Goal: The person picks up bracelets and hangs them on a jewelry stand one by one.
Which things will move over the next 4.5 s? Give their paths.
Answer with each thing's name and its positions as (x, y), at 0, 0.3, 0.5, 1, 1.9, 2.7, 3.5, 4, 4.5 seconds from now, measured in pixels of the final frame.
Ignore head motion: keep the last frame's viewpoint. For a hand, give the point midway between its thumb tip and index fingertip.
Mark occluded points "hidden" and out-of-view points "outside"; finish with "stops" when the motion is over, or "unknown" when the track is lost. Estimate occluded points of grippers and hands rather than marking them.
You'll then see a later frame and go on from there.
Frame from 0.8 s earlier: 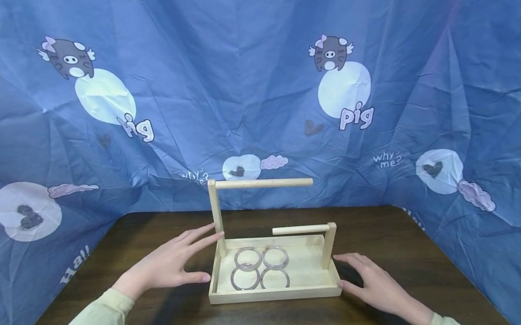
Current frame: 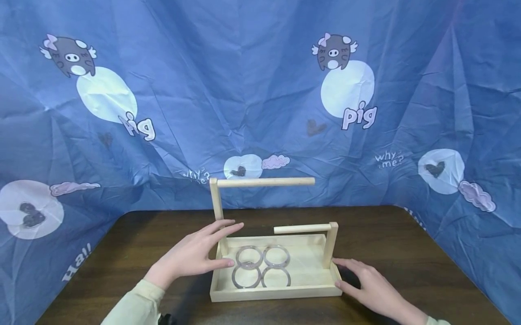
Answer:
translucent lilac bangle: (276, 256) (276, 256) (276, 256) (276, 256) (276, 256) (276, 256) (278, 261) (276, 256) (266, 240)
left hand: (238, 239) (249, 235) (254, 234) (262, 239) (278, 247) (278, 255) (279, 259) (276, 255) (267, 238)

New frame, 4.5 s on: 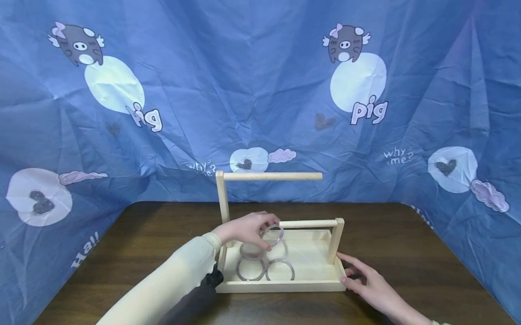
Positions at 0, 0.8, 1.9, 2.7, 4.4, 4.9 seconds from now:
translucent lilac bangle: (271, 235) (269, 222) (285, 220) (300, 224) (321, 231) (321, 232)
left hand: (272, 233) (270, 219) (284, 216) (298, 221) (317, 228) (317, 228)

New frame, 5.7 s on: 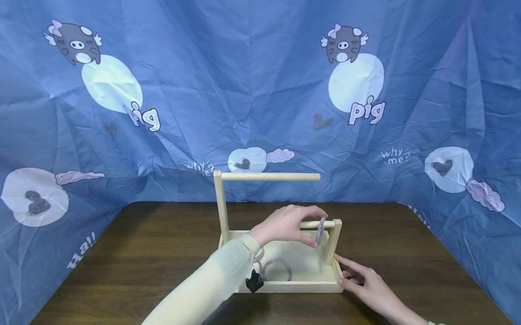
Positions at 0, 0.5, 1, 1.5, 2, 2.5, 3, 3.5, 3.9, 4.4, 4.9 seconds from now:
left hand: (317, 227) (315, 224) (297, 216) (288, 217) (281, 221) (270, 232) (262, 242) (258, 248) (256, 252) (256, 255) (255, 257)

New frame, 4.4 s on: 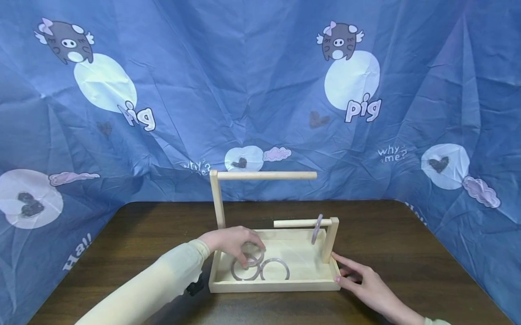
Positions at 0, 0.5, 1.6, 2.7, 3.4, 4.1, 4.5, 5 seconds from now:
translucent lilac bangle: (251, 254) (252, 258) (258, 250) (259, 225) (262, 219) (270, 218) (276, 219) (284, 221)
left hand: (253, 254) (253, 256) (256, 248) (261, 224) (265, 217) (271, 215) (275, 215) (283, 217)

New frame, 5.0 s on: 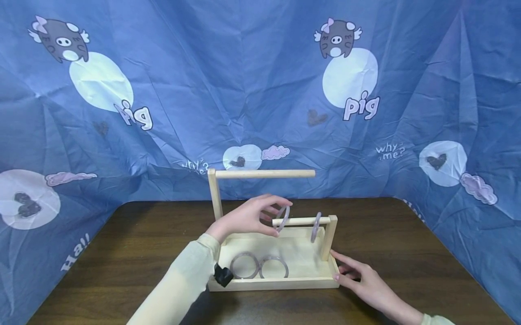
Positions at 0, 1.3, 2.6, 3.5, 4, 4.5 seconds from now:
translucent lilac bangle: (282, 219) (298, 225) stops
left hand: (281, 216) (295, 221) stops

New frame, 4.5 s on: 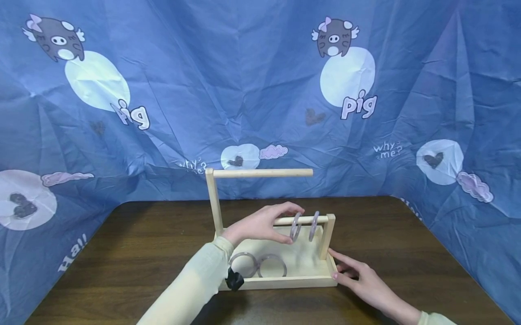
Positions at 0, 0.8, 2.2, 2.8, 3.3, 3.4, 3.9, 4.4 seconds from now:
left hand: (294, 223) (294, 223) (282, 217) (259, 225) (241, 236) (238, 238) (221, 243) (216, 253)

